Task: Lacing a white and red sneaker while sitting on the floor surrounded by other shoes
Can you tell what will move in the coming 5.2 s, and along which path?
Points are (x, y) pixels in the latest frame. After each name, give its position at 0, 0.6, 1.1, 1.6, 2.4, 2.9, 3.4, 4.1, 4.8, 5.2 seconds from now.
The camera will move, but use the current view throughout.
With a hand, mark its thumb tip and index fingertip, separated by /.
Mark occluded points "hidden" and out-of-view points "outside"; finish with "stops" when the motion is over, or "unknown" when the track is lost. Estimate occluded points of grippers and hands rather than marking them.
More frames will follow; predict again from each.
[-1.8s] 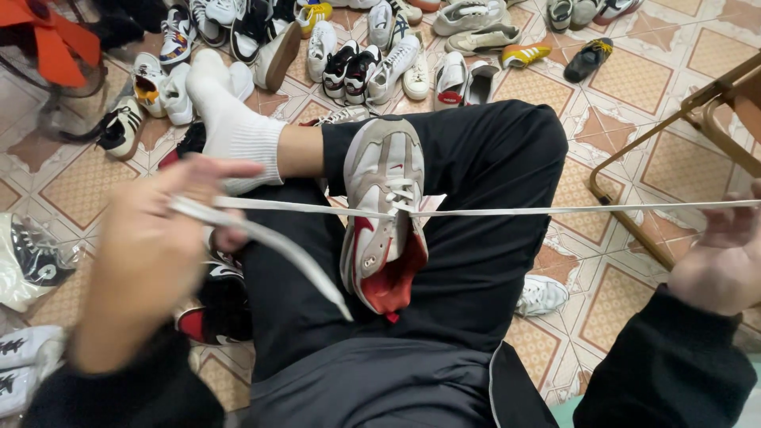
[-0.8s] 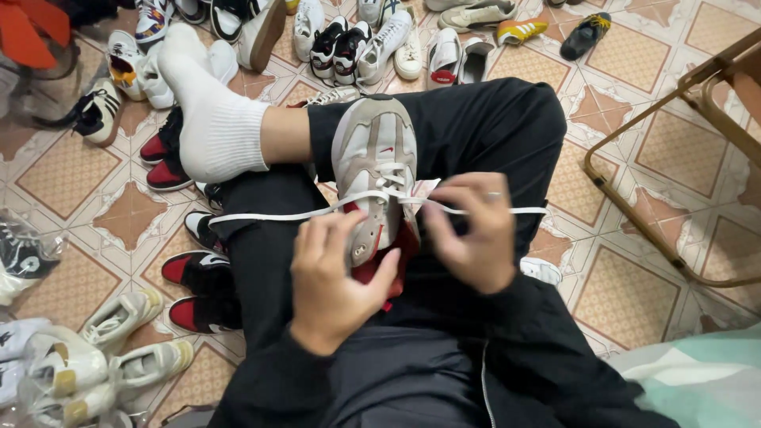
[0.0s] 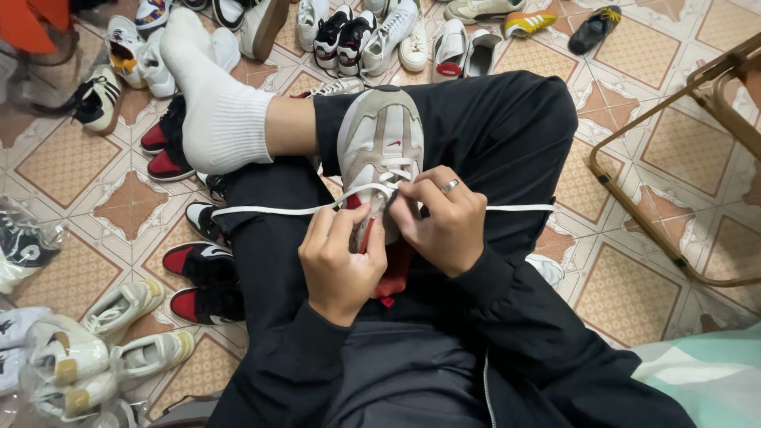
white, beige and red sneaker: (379, 185) (390, 194) (391, 190) (388, 190) (395, 201) (389, 186) (389, 186) (389, 186) (375, 174) (388, 178)
white flat shoelace: (390, 185) (396, 193) (397, 190) (398, 190) (414, 201) (410, 202) (407, 193) (404, 178) (408, 173) (421, 185)
left hand: (377, 213)/(369, 212) (374, 214)/(368, 216) (381, 216)/(372, 219) (379, 218)/(372, 222) (382, 215)/(378, 203) (332, 214)/(351, 191) (250, 196)/(249, 166) (303, 222)/(301, 210) (390, 191)/(388, 161) (392, 179)/(397, 153)
right hand: (406, 183)/(405, 192) (415, 195)/(418, 208) (405, 214)/(411, 224) (395, 228)/(406, 233) (719, 216)/(679, 243) (737, 212)/outside (196, 121)/(196, 107) (614, 184)/(632, 162) (432, 200)/(433, 192) (434, 199)/(438, 199)

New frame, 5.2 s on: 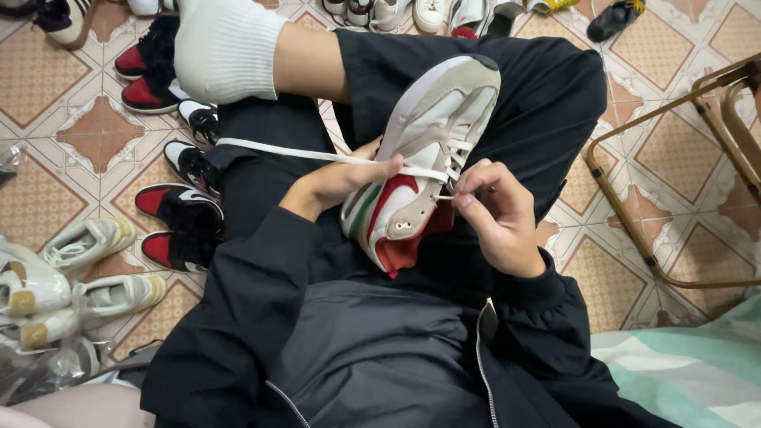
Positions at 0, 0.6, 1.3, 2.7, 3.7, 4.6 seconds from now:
white, beige and red sneaker: (416, 164) (412, 158) (413, 158) (418, 159) (421, 152) (402, 148)
white flat shoelace: (445, 176) (444, 180) (446, 178) (449, 178) (447, 176) (428, 170)
left hand: (404, 165)/(409, 137) (421, 181)/(392, 131) (413, 183)/(401, 145) (421, 180)/(403, 146) (418, 249)/(412, 203) (400, 198)/(425, 182)
right hand: (453, 193)/(457, 193) (454, 200)/(456, 203) (450, 198)/(449, 196) (454, 192)/(454, 201) (435, 221)/(439, 210) (413, 192)/(420, 192)

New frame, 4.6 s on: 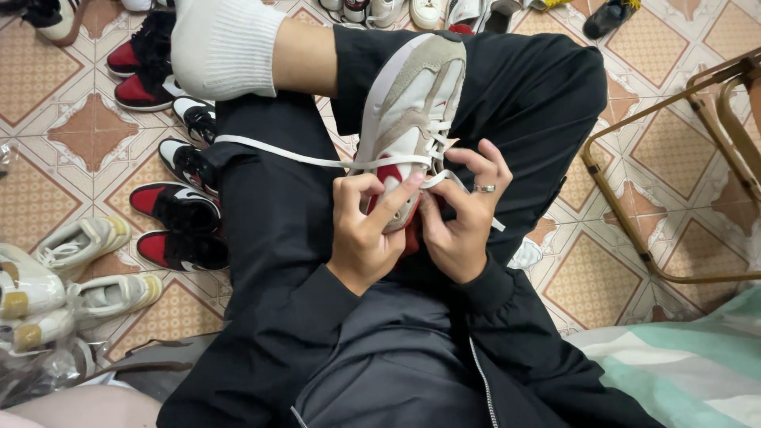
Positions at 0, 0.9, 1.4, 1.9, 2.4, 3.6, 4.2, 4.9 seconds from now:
white flat shoelace: (429, 164) (417, 175) (408, 174) (408, 175) (408, 176) (410, 168) (416, 168) (422, 158)
left hand: (400, 193)/(426, 177) (383, 198)/(397, 172) (381, 196)/(394, 172) (380, 188)/(401, 173) (382, 198)/(402, 176) (399, 212)/(375, 158) (359, 167)/(362, 153) (358, 173)/(362, 185)
right hand: (413, 186)/(420, 187) (636, 196)/(628, 216) (752, 222)/(732, 205) unknown

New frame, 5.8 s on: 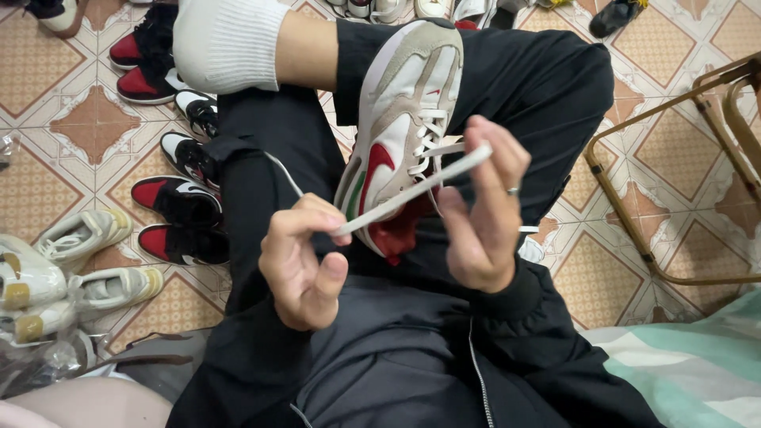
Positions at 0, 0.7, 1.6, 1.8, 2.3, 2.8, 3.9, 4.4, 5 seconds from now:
white, beige and red sneaker: (401, 140) (414, 115) (410, 140) stops
white flat shoelace: (423, 178) (465, 181) (425, 172) (420, 168) (409, 167) stops
left hand: (341, 250)/(339, 225) (462, 186)/(468, 163) (384, 232)/(368, 225) (340, 193)/(321, 194) (329, 163)/(294, 190) (327, 155)/(298, 195) (288, 200)/(313, 204) (270, 208)/(279, 204) (248, 147)/(236, 146)
right hand: (442, 190)/(465, 133) (670, 286)/(699, 296) (602, 169)/(619, 141) (568, 161)/(580, 139) (550, 162)/(559, 143) (540, 163)/(545, 146) (501, 169)/(503, 151) (498, 172)/(496, 149) (451, 189)/(446, 167)

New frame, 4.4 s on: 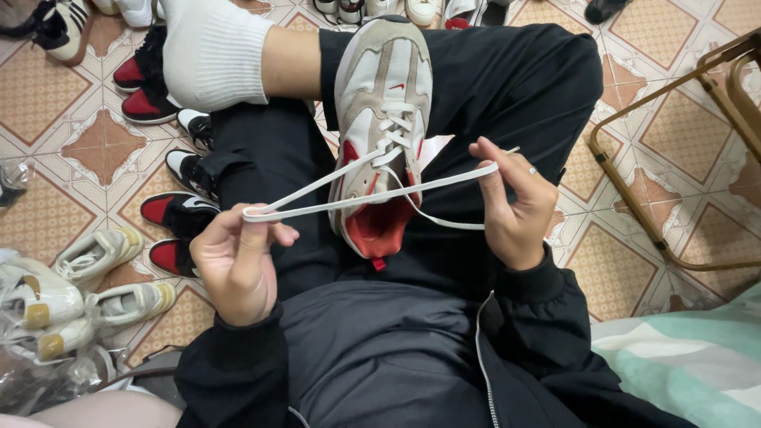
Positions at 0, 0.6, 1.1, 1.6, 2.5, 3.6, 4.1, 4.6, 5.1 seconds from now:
left hand: (259, 215)/(268, 210) (233, 158)/(222, 157) (211, 148)/(202, 148) (192, 174)/(188, 179) (214, 171)/(213, 166) (407, 180)/(407, 166) (414, 168)/(411, 172) (410, 168)/(408, 160) (408, 163)/(409, 167)
right hand: (481, 163)/(477, 141) (433, 184)/(427, 162) (443, 178)/(437, 157) (429, 175)/(432, 157) (418, 157)/(425, 150) (418, 158)/(430, 164) (423, 163)/(432, 164) (411, 175)/(423, 158) (410, 174)/(421, 157)

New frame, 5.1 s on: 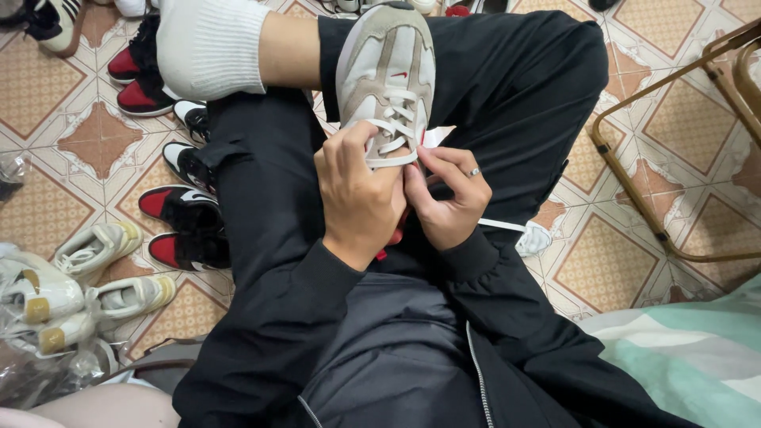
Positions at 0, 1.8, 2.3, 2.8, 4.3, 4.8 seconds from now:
white flat shoelace: (396, 145) (411, 157) (410, 156) (401, 156) (406, 142) (402, 144)
right hand: (407, 164)/(418, 146) (422, 159)/(423, 148) (419, 160)/(421, 147) (409, 177)/(414, 171) (397, 158)/(402, 161) (394, 178)/(404, 173)

